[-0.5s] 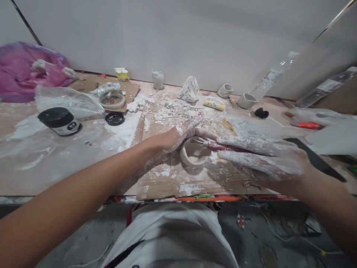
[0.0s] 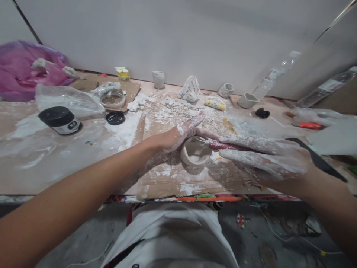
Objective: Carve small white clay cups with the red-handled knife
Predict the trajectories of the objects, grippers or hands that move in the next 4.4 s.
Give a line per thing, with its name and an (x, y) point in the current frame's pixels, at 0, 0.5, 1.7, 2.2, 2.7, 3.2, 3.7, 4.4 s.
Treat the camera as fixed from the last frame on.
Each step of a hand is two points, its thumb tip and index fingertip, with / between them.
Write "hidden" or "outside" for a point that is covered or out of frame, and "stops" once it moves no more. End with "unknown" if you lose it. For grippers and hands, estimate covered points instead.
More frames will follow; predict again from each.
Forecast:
red-handled putty knife: (219, 146) (219, 146) hidden hidden (221, 149) (221, 148) (226, 149) (223, 148)

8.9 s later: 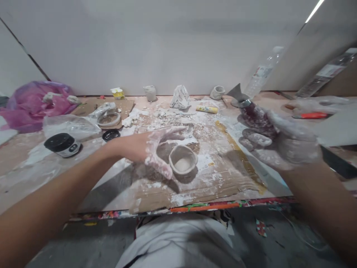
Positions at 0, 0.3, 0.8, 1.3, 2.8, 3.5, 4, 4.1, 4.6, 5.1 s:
small white clay cup: (183, 161) (183, 160) (169, 124) (149, 118) (144, 123) (147, 125) (150, 128) stops
red-handled putty knife: (251, 112) (248, 111) (231, 96) (197, 131) (183, 134) (181, 138) (180, 138) (177, 142) (179, 135) (178, 138)
left hand: (175, 168)/(184, 148) (183, 182)/(196, 139) (166, 110)/(169, 105) (139, 88)/(160, 95) (128, 99)/(137, 99) (127, 99)/(139, 103) (134, 105)/(148, 107) (130, 101)/(144, 108) unknown
right hand: (259, 110)/(254, 122) (248, 109)/(242, 124) (235, 85)/(226, 105) (194, 145)/(183, 123) (189, 156)/(176, 141) (189, 157)/(176, 143) (186, 159)/(174, 145) (184, 160)/(173, 146) (186, 158)/(172, 140) (186, 159)/(172, 143)

